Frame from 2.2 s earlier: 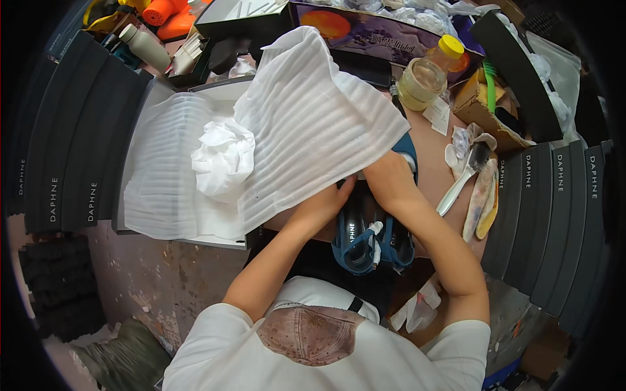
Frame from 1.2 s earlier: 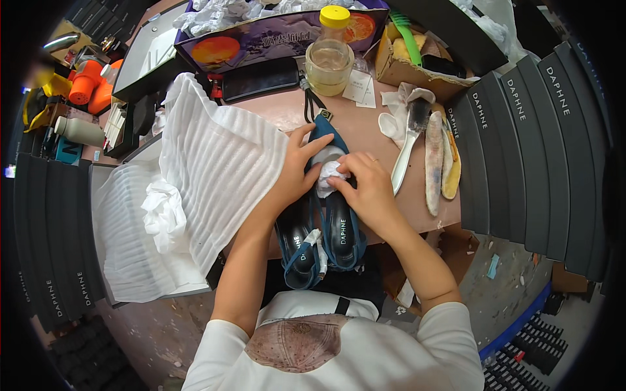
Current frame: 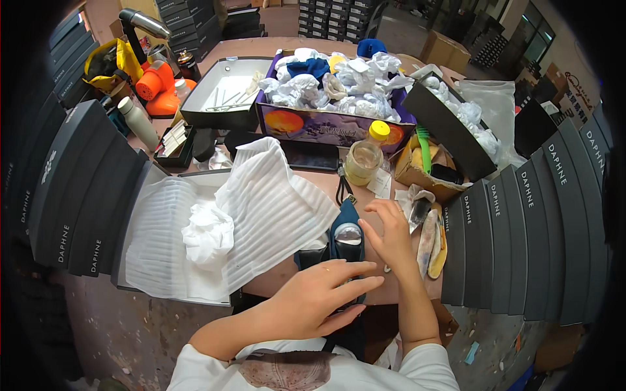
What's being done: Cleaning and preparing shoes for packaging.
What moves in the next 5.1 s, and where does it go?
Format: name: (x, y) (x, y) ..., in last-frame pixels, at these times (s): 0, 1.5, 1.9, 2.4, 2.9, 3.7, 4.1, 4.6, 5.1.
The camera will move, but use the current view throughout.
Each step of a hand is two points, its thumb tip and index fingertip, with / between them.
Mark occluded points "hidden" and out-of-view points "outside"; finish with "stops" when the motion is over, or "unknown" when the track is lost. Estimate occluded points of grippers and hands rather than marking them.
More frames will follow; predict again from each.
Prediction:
left hand: (358, 308)/(382, 282) (303, 116)/(295, 104) stops
right hand: (364, 223)/(370, 210) (302, 73)/(304, 72) (315, 76)/(316, 67) (288, 75)/(293, 74) (289, 91)/(288, 82) (299, 103)/(296, 93) (307, 91)/(309, 88) (315, 87)/(315, 81) (314, 98)/(323, 87)

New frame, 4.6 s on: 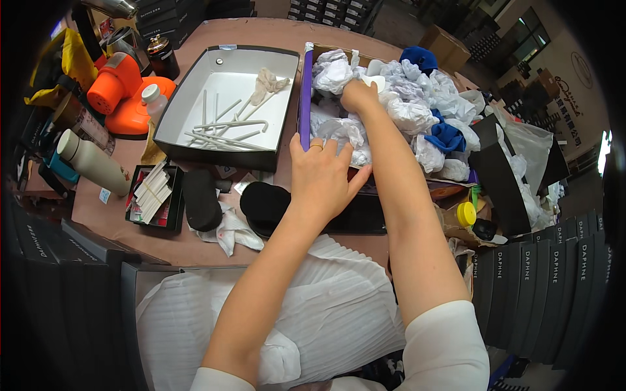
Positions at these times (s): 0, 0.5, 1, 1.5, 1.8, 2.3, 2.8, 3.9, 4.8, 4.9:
bluish-white crumpled paper ball: hidden hidden hidden hidden (350, 78) (364, 59) (351, 43) (350, 241) (303, 178) (303, 180)
left hand: (365, 168)/(346, 148) (366, 168)/(348, 147) (365, 168)/(347, 148) (367, 167)/(348, 146) (365, 169)/(346, 149) (367, 165)/(348, 145) (354, 142)/(335, 120) (372, 287)/(380, 245) (304, 189)/(322, 162) (305, 189)/(322, 162)
right hand: (347, 100)/(345, 88) (345, 114)/(354, 98) (344, 122)/(345, 105) (338, 114)/(340, 99) (349, 99)/(348, 88) (358, 76)/(347, 69) (377, 65)/(357, 63) (421, 194)/(422, 169) (322, 156)/(311, 145) (325, 158)/(314, 146)

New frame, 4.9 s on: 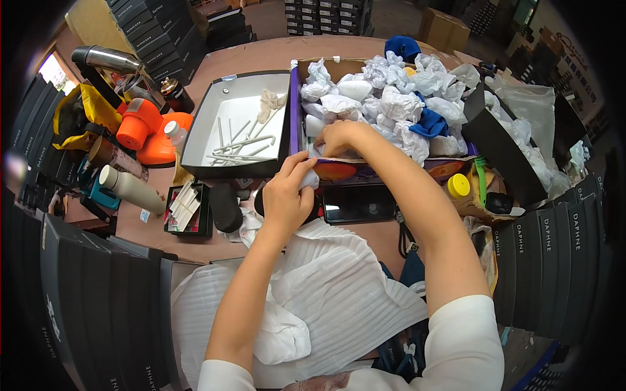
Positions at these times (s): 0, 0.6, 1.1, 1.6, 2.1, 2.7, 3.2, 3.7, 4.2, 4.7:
bluish-white crumpled paper ball: (309, 179) (317, 175) (302, 142) (324, 134) (337, 129) (306, 126) (327, 145) (399, 216) stops
white crumpled paper ball: hidden hidden (331, 79) (324, 99) (353, 87) (356, 99) (412, 189) (431, 259) (384, 317) (378, 302)
left hand: (304, 185)/(314, 161) (306, 183)/(315, 159) (302, 151)/(301, 125) (330, 117)/(318, 102) (363, 131)/(351, 121) (302, 117)/(316, 124) (352, 135)/(347, 147) (393, 289)/(400, 255) (376, 339)/(379, 324) (415, 368)/(407, 348)
right hand: (328, 158)/(319, 148) (322, 161)/(310, 145) (326, 95)/(326, 72) (328, 90)/(321, 86) (362, 71)/(361, 69) (364, 98)/(351, 84) (398, 200)/(399, 171) (414, 268)/(424, 245) (380, 320)/(382, 308) (394, 296)/(392, 292)

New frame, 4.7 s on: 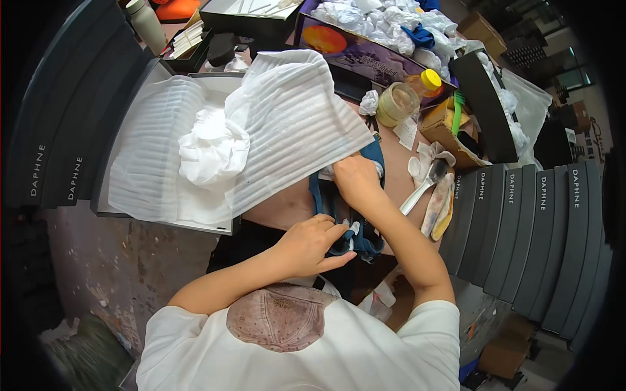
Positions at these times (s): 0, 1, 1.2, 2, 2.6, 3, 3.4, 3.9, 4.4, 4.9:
white fabric shoe bag: (210, 158) (210, 158) (206, 140) (148, 273) (197, 272) (189, 271) (183, 270) (178, 285) (178, 276) (190, 245)
white fabric shoe bag: (217, 134) (217, 134) (217, 125) (327, 95) (428, 137) stops
left hand: (349, 256)/(345, 228) (257, 200)/(245, 154) (212, 162)/(209, 129) (108, 280)/(129, 236) (152, 241)/(152, 233) (119, 253)/(119, 239) (112, 243)/(120, 241) (144, 274)/(134, 252) (147, 262)/(152, 245) (160, 242)/(160, 235)
right hand: (344, 178)/(343, 174) (366, 182)/(378, 165) (339, 223)/(349, 199) (367, 137)/(365, 117) (206, 283)/(203, 254) (217, 262)/(219, 254) (222, 249)/(222, 249) (181, 303)/(189, 282) (193, 287)/(184, 271) (329, 258)/(343, 247)

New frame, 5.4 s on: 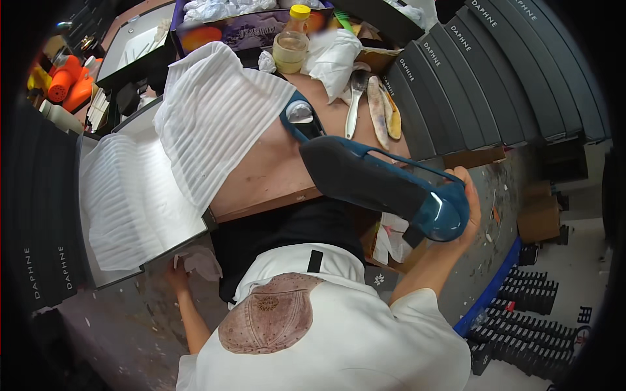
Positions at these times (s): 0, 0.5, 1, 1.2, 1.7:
blue high-heeled shoe: (381, 186) (353, 207) (241, 270) (221, 285) (214, 275)
white fabric shoe bag: (200, 261) (203, 265) (175, 279) (172, 286) (187, 293)
left hand: (179, 256)/(177, 252) (182, 263)/(179, 263) (169, 285)/(167, 283) (176, 290)/(170, 285) (186, 298)/(176, 287)
right hand: (473, 190)/(456, 192) (468, 198)/(450, 208) (259, 218)/(261, 236) (223, 261)/(231, 266) (206, 251)/(210, 259)

